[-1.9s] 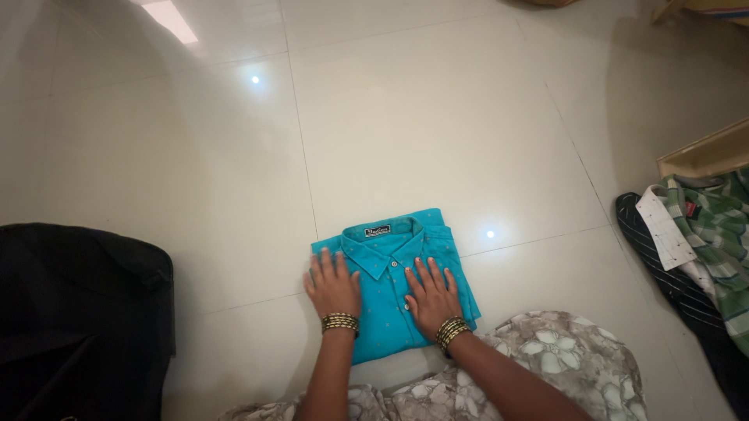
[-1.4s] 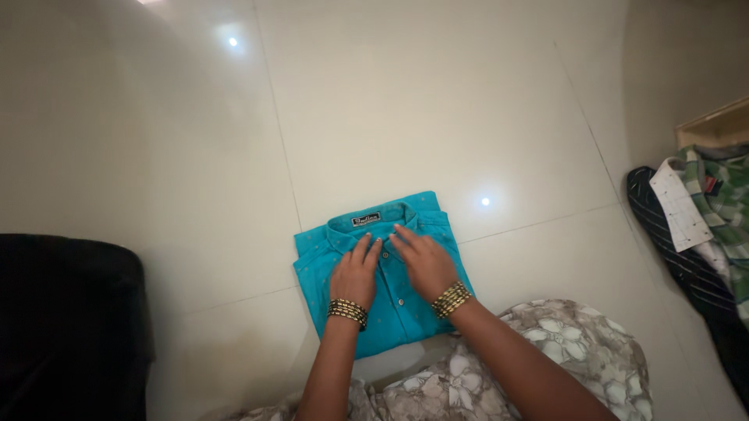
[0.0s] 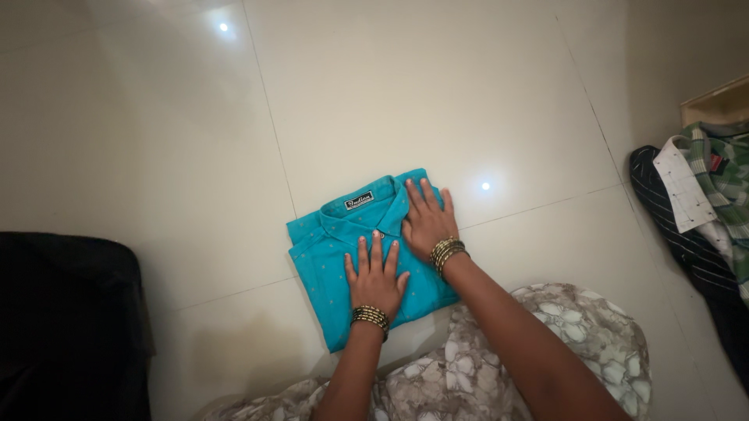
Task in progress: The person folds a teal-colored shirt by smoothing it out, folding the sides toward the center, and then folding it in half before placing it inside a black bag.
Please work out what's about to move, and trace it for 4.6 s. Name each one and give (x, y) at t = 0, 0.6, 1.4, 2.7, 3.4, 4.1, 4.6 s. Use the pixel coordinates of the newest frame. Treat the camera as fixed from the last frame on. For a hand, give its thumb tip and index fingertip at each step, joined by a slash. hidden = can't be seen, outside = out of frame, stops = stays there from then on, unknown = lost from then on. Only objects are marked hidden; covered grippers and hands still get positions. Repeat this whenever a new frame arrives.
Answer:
left hand: (407, 273)/(394, 240) (402, 274)/(383, 247) stops
right hand: (405, 223)/(408, 195) (406, 277)/(408, 244) (420, 272)/(435, 237) (408, 243)/(414, 209) (418, 292)/(414, 254) (411, 219)/(421, 184) (437, 304)/(421, 272)

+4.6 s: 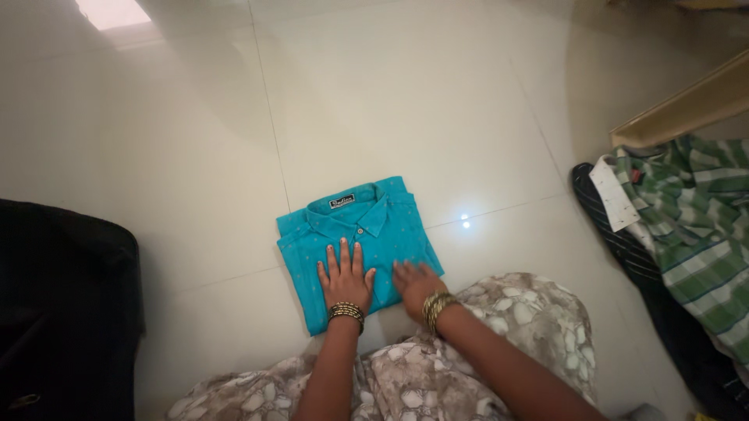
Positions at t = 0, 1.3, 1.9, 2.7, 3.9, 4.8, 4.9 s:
left hand: (373, 268)/(356, 243) (333, 238)/(303, 221) (362, 270)/(342, 246) (347, 257)/(318, 240) (344, 248)/(315, 231) (340, 246)/(305, 233) (347, 251)/(316, 236)
right hand: (408, 294)/(394, 267) (382, 293)/(387, 252) (383, 291)/(388, 251) (381, 292)/(384, 252) (383, 243)/(396, 213) (395, 222)/(411, 196) (395, 229)/(409, 201)

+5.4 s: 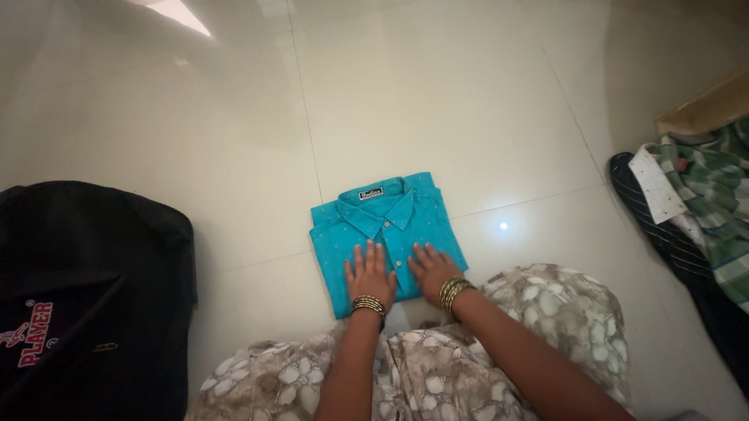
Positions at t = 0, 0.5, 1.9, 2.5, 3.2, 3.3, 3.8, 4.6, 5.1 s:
teal collared shirt: (387, 244) (387, 244) (382, 252) (384, 244) (377, 239) (377, 235) (378, 233) (375, 226) (373, 213)
left hand: (395, 276)/(381, 246) (381, 270)/(360, 245) (317, 236)/(302, 226) (319, 234)/(306, 236) (308, 225)/(299, 213) (307, 224)/(292, 214) (317, 223)/(308, 232) (310, 217)/(307, 210) (378, 220)/(377, 217)
right hand: (418, 283)/(410, 254) (430, 286)/(426, 285) (422, 211)/(422, 197) (420, 200)/(427, 184) (425, 192)/(431, 180) (429, 193)/(440, 179) (424, 202)/(438, 191) (431, 194)/(428, 190) (411, 212)/(407, 216)

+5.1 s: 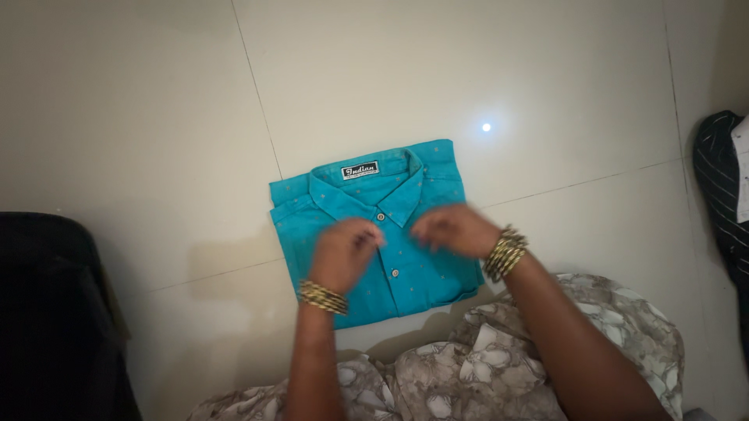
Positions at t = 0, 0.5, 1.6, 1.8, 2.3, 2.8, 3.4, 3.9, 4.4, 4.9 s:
left hand: (378, 239)/(377, 236) (390, 266)/(380, 252) (390, 268)/(380, 252) (390, 268)/(381, 252) (386, 231)/(372, 192) (386, 200)/(396, 188) (400, 155)/(382, 159) (395, 160)/(386, 157) (351, 216)/(345, 190) (366, 214)/(356, 206)
right hand: (425, 219)/(418, 220) (451, 184)/(448, 157) (411, 213)/(418, 172) (412, 209)/(421, 168) (417, 205)/(394, 172) (417, 203)/(408, 193) (401, 231)/(387, 201) (396, 222)/(401, 175) (390, 227)/(399, 176) (379, 240)/(374, 197)

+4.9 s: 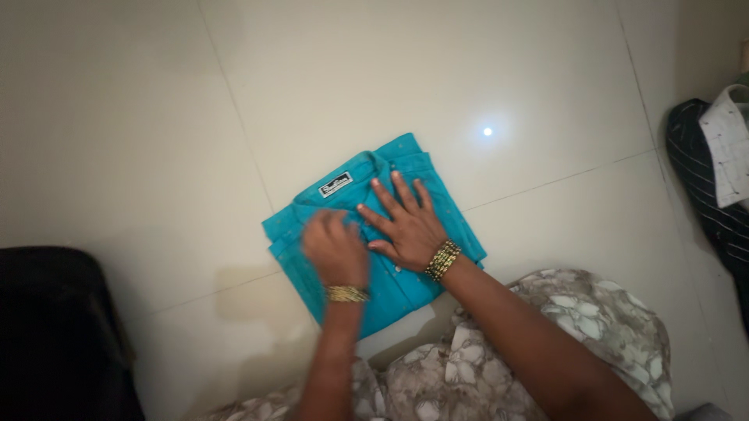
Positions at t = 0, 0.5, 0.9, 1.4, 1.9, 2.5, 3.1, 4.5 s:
teal collared shirt: (372, 237) (372, 237) (372, 237) (372, 237) (372, 237) (372, 237) (381, 251) (146, 276)
left hand: (354, 225)/(344, 218) (339, 242)/(305, 225) (300, 230)/(260, 216) (332, 231)/(293, 209) (383, 255)/(354, 232) (347, 293)/(301, 279) (353, 293)/(326, 289) outside
right hand: (367, 248)/(358, 208) (366, 245)/(360, 204) (370, 236)/(375, 187) (387, 210)/(401, 166) (390, 232)/(402, 192) (434, 275)/(440, 236) (426, 266)/(451, 239) (19, 415)/(112, 287)

